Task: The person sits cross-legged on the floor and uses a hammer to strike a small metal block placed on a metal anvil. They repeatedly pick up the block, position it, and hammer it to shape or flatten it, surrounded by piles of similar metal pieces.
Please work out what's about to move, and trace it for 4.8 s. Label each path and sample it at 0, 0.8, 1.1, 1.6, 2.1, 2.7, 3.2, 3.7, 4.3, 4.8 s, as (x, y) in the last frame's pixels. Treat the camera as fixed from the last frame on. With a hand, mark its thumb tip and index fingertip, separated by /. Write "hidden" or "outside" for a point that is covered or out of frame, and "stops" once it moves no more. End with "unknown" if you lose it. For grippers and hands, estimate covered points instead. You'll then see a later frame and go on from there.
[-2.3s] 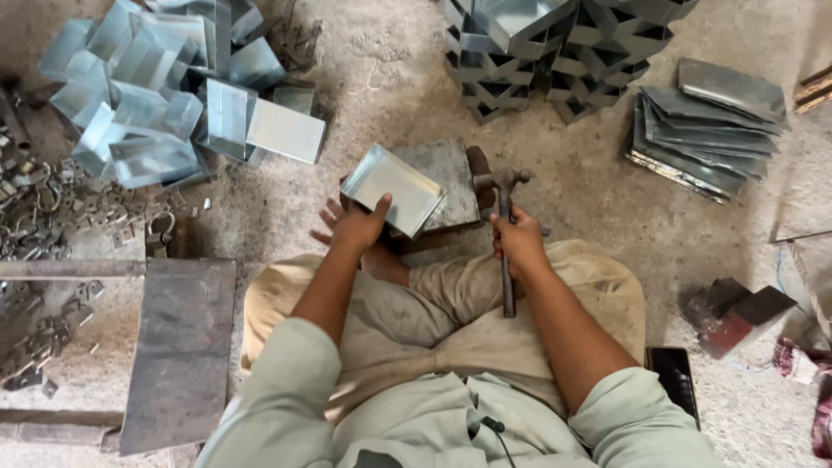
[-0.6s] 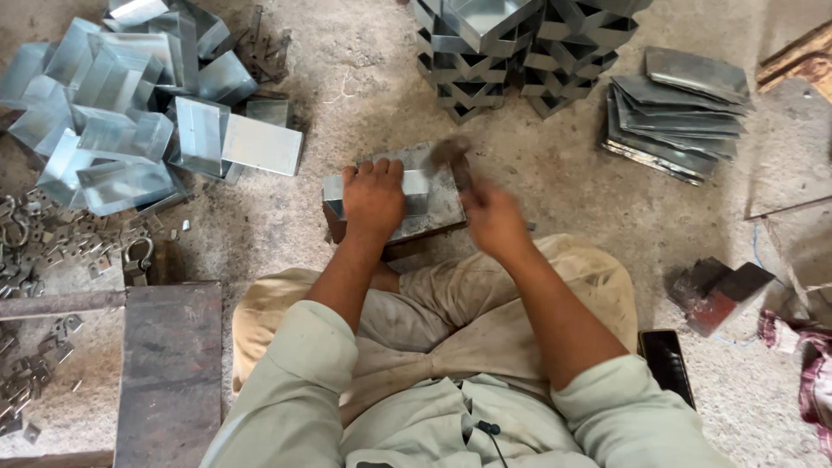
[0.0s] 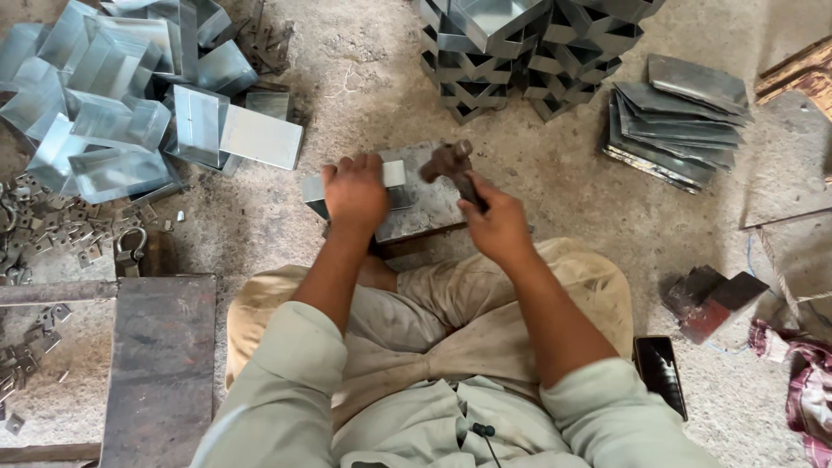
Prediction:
ball-peen hammer: (463, 182) (403, 119) (399, 130) (461, 140) (462, 188) (466, 184) (522, 160) (439, 178) (679, 237) (483, 167)
sheet-metal tray: (356, 187) (425, 165) (420, 168) (421, 168) (383, 189) (390, 188) (382, 211) (375, 212) (403, 155) (399, 151)
left hand: (379, 184)/(377, 166) (397, 176)/(385, 157) (399, 171)/(386, 159) (391, 171)/(385, 154) (400, 181)/(404, 173) (418, 222)/(382, 159) (393, 198)/(344, 162) (387, 192)/(354, 182) (418, 204)/(370, 135) (415, 199)/(364, 131)
right hand: (461, 201)/(473, 170) (410, 151)/(404, 128) (403, 162)/(407, 125) (450, 169)/(471, 132) (458, 201)/(470, 175) (469, 204)/(472, 188) (512, 185)/(524, 166) (441, 198)/(450, 169) (669, 241)/(627, 200) (471, 189)/(478, 172)

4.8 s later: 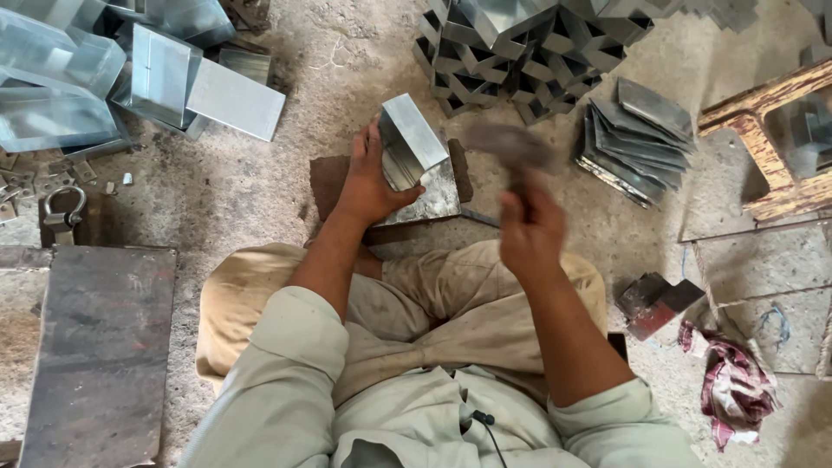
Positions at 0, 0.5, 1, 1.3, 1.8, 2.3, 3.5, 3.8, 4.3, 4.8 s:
ball-peen hammer: (515, 169) (477, 208) (464, 225) (469, 224) (500, 193) (466, 179) (493, 179) (552, 173) (488, 184) (449, 190)
sheet-metal tray: (411, 140) (395, 138) (376, 178) (378, 178) (364, 154) (365, 157) (368, 146) (364, 145) (358, 141) (348, 139)
left hand: (421, 191)/(376, 115) (415, 187)/(353, 120) (374, 175)/(347, 161) (367, 164)/(353, 166) (346, 156)/(344, 160) (348, 159)/(342, 160) (375, 163)/(366, 161) (372, 163)/(356, 152) (366, 161)/(350, 152) (364, 162)/(344, 149)
right hand: (502, 190)/(507, 173) (469, 208)/(464, 199) (454, 227)/(455, 204) (461, 225)/(469, 200) (494, 214)/(505, 207) (470, 209)/(482, 175) (492, 209)/(507, 173) (534, 197)/(569, 167) (480, 204)/(502, 178) (458, 206)/(469, 176)

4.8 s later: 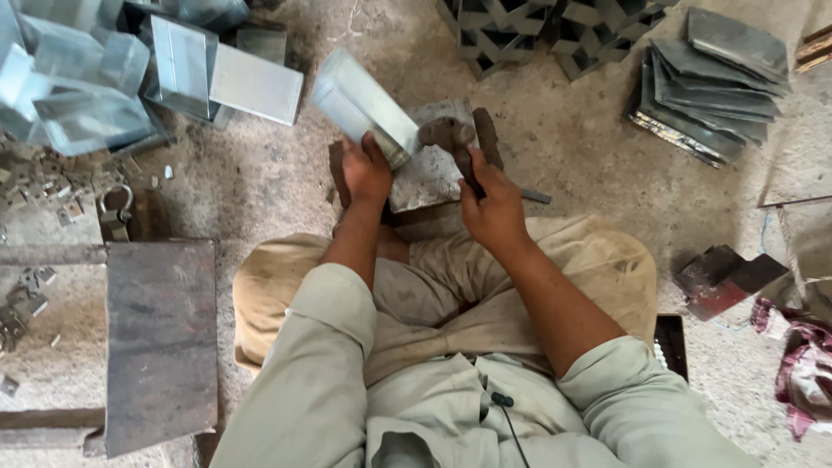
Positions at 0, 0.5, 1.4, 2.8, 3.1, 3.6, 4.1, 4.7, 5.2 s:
ball-peen hammer: (463, 159) (480, 165) (488, 176) (494, 199) (494, 199) (483, 195) (593, 114) (491, 143) (512, 122)
sheet-metal tray: (365, 108) (376, 103) outside stops
sheet-metal tray: hidden outside outside outside (398, 74) (390, 162) (401, 153) (402, 149) (403, 144)
left hand: (373, 133)/(353, 121) (368, 134)/(350, 124) (299, 96)/(311, 92) (352, 102)/(351, 97) (325, 93)/(360, 106) (354, 134)/(347, 114) (398, 146)/(403, 126) (403, 138)/(408, 128) (410, 133)/(413, 129)
right hand: (467, 178)/(477, 144) (472, 183)/(484, 149) (477, 175)/(491, 153) outside (482, 104)/(478, 82) (490, 192)/(497, 173) (577, 163)/(602, 133) (503, 146)/(507, 115) (509, 152)/(523, 119)

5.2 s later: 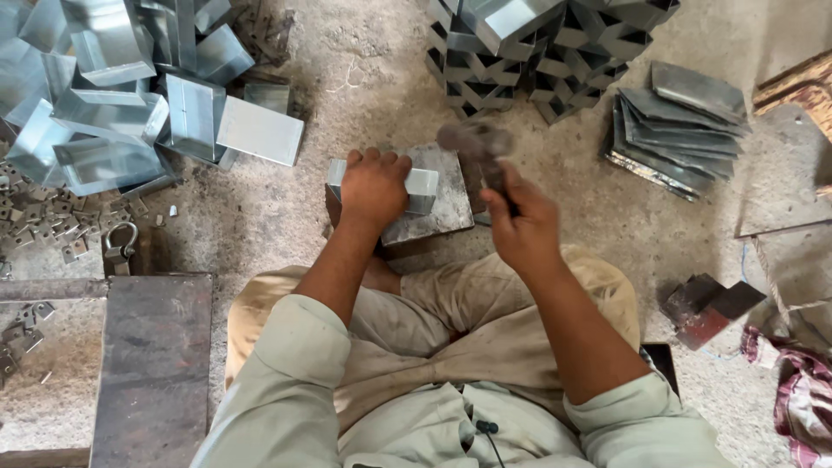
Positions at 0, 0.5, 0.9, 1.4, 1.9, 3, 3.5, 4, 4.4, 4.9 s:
ball-peen hammer: (489, 166) (472, 181) (469, 186) (532, 160) (494, 99) (434, 144) (563, 159) (469, 179) (469, 184) (476, 186)
sheet-metal tray: (385, 186) (383, 187) (384, 185) (422, 165) (427, 166) (414, 164) (426, 175) (388, 186) (391, 188) (394, 196)
left hand: (398, 177)/(400, 173) (398, 176)/(401, 171) (397, 173)/(400, 169) (388, 182)/(385, 157) (400, 175)/(388, 155) (396, 171)/(384, 152) (391, 177)/(394, 156) (398, 176)/(405, 171) (397, 178)/(404, 174) (377, 171)/(382, 164)
right hand: (485, 193)/(496, 163) (474, 200)/(486, 174) (466, 205)/(480, 174) (516, 195)/(536, 155) (465, 141)/(464, 128) (426, 185)/(422, 144) (531, 188)/(572, 149) (492, 192)/(499, 166) (484, 194)/(492, 163) (488, 214)/(488, 194)

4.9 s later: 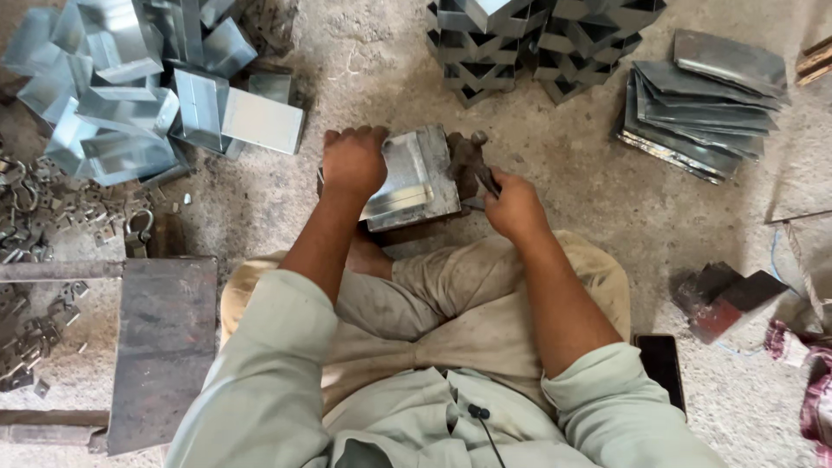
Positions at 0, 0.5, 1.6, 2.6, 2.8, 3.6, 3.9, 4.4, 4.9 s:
ball-peen hammer: (481, 169) (490, 154) (463, 154) (438, 156) (427, 167) (505, 182) (511, 183) (583, 136) (479, 157)
sheet-metal tray: (387, 178) (395, 167) (398, 129) (364, 198) (366, 199) (386, 171) (384, 198) (383, 179) (383, 177)
left hand: (376, 154)/(382, 147) (406, 208)/(375, 117) (421, 179)/(359, 106) (366, 174)/(373, 189) (377, 179)/(350, 154) (420, 202)/(409, 144) (374, 191)/(343, 144) (386, 169)/(395, 157) (386, 164)/(395, 154)
right hand: (487, 197)/(488, 177) (485, 180)/(502, 149) (473, 180)/(477, 143) (439, 180)/(445, 144) (439, 191)/(441, 153) (492, 182)/(494, 177) (498, 179)/(498, 170) (564, 173)/(566, 156) (483, 182)/(498, 148)

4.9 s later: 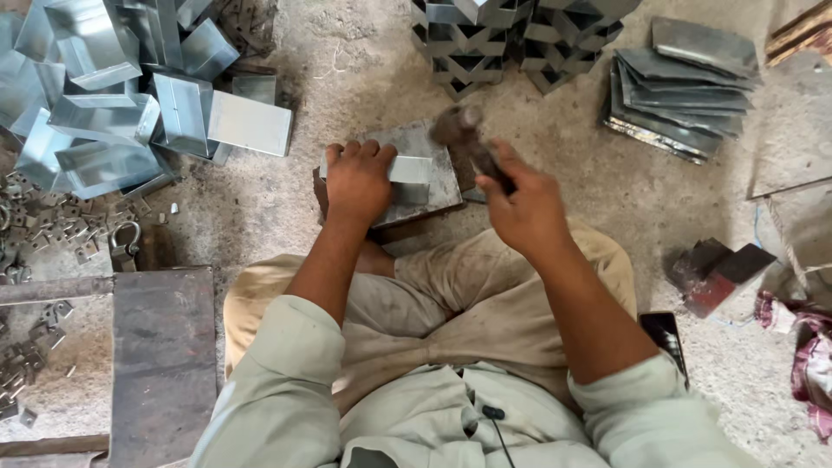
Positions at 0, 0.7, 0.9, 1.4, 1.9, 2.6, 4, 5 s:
ball-peen hammer: (478, 153) (460, 166) (474, 178) (498, 142) (487, 143) (471, 183) (469, 194) (467, 223)
sheet-metal tray: (380, 178) (380, 179) (379, 180) (388, 182) (395, 179) (405, 144) (377, 134) (31, 16)
left hand: (381, 165)/(390, 154) (382, 169)/(389, 158) (375, 165)/(381, 151) (410, 229)/(384, 149) (410, 225)/(379, 144) (425, 198)/(366, 123) (409, 193)/(348, 123) (177, 97)/(135, 62)
right hand: (484, 178)/(496, 143) (467, 182)/(472, 155) (475, 190)/(475, 184) (492, 164)/(504, 141) (485, 166)/(498, 137) (488, 209)/(496, 191) (458, 197)/(462, 181) (452, 229)/(467, 201)

